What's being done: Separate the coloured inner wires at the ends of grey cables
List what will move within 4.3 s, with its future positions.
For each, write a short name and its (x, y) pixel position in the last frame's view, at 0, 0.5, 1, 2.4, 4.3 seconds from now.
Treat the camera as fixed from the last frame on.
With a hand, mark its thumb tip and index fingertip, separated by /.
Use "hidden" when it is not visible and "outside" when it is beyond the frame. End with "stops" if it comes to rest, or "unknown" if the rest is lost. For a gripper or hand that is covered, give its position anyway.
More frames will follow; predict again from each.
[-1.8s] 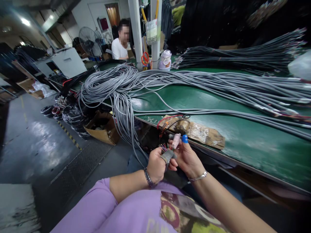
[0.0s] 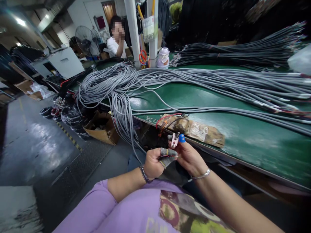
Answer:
grey cable bunch with coloured wire ends: (168, 154) (165, 157) (167, 154) (147, 169) hidden
grey cable bunch with white sleeves: (238, 112) (238, 112) (238, 112) (238, 112) (180, 144)
left hand: (177, 160)/(176, 155) (171, 163)/(171, 158) (174, 158)/(174, 155) (175, 132)/(177, 124) (160, 170)/(155, 168)

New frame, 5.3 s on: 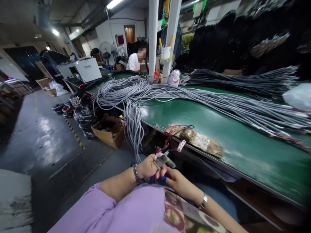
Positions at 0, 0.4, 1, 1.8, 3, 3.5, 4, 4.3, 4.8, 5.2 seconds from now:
grey cable bunch with white sleeves: (158, 157) (164, 168) (164, 161) (166, 160) (162, 157) (163, 157) (161, 156) (162, 157) (159, 154) (159, 151)
left hand: (166, 157)/(166, 173) (173, 170)/(169, 179) (175, 166)/(171, 175) (177, 170)/(170, 171) (174, 163)/(169, 168) (174, 166)/(169, 171) (171, 160)/(166, 166) (173, 162)/(168, 168) (167, 156)/(164, 160) (169, 154)/(163, 159)
right hand: (160, 176)/(158, 176) (177, 173)/(175, 172) (183, 158)/(185, 165) (170, 160)/(172, 165) (171, 161)/(173, 164) (170, 160)/(171, 163) (178, 156)/(176, 162) (171, 160)/(172, 164) (172, 159)/(173, 166) (182, 157)/(181, 163)

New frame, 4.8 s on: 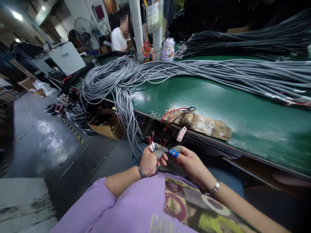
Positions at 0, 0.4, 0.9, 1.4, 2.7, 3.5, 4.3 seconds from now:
grey cable bunch with white sleeves: (155, 148) (155, 145) (164, 141) (166, 141) (166, 144) (165, 144) (163, 146)
left hand: (166, 147)/(163, 151) (167, 146)/(162, 150) (178, 147)/(172, 147) (182, 147)/(176, 148) (183, 146)/(176, 149) (181, 146)/(174, 150) (179, 147)/(173, 151)
right hand: (171, 150)/(174, 155) (183, 146)/(182, 151) (188, 130)/(181, 139) (187, 126)/(178, 132) (186, 127)/(177, 132) (189, 129)/(179, 135) (185, 130)/(178, 133)

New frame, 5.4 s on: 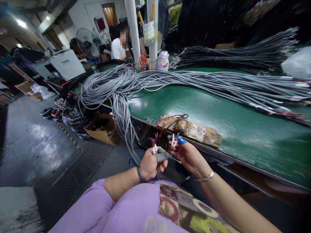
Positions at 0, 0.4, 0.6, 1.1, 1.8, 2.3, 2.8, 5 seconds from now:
grey cable bunch with white sleeves: (156, 150) (158, 147) (159, 147) (158, 154) (159, 155) (162, 160) (153, 154) (159, 151)
left hand: (170, 153)/(165, 157) (171, 151)/(167, 153) (172, 152)/(168, 153) (172, 157)/(166, 162) (172, 158)/(167, 164) (177, 163)/(171, 171) (165, 155)/(162, 160) (173, 149)/(169, 153)
right hand: (178, 137)/(173, 141) (179, 134)/(171, 138) (179, 133)/(171, 138) (180, 146)/(175, 156) (178, 155)/(175, 158) (168, 155)/(171, 160) (170, 151)/(170, 155) (181, 136)/(167, 143)

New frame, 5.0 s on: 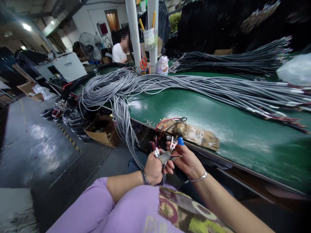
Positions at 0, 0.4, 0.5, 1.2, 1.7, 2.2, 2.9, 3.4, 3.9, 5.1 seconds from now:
grey cable bunch with white sleeves: (158, 153) (158, 154) (158, 154) (159, 161) (160, 154) (162, 155) (158, 157) (155, 159) (155, 156) (160, 154)
left hand: (171, 151)/(168, 156) (171, 151)/(168, 157) (170, 152)/(168, 158) (172, 161)/(167, 168) (173, 152)/(171, 157) (175, 152)/(172, 159) (169, 154)/(166, 160) (167, 158)/(164, 164) (167, 154)/(163, 159) (173, 153)/(170, 159)
right hand: (179, 138)/(166, 145) (181, 138)/(169, 143) (182, 138)/(169, 144) (173, 153)/(176, 157) (178, 140)/(171, 150) (180, 138)/(168, 143) (176, 160)/(173, 157) (166, 155)/(169, 161) (174, 152)/(172, 160) (181, 139)/(165, 146)

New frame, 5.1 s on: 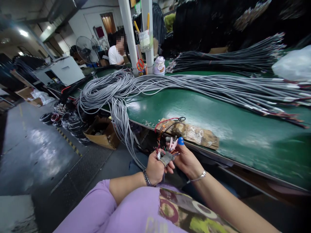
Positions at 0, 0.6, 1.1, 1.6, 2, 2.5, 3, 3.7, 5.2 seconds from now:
grey cable bunch with white sleeves: (160, 155) (158, 157) (159, 155) (159, 157) (157, 160) (163, 163) (157, 161) (152, 157) (161, 155)
left hand: (173, 153)/(170, 160) (169, 156)/(168, 162) (170, 154)/(168, 159) (171, 154)/(167, 159) (170, 158)/(167, 164) (179, 169)/(174, 176) (171, 163)/(171, 172) (164, 155)/(164, 164) (174, 155)/(174, 163)
right hand: (180, 140)/(165, 147) (177, 138)/(171, 143) (178, 139)/(165, 145) (177, 138)/(165, 144) (178, 147)/(169, 156) (173, 163)/(172, 165) (168, 162)/(170, 164) (168, 158)/(170, 161) (181, 137)/(171, 142)

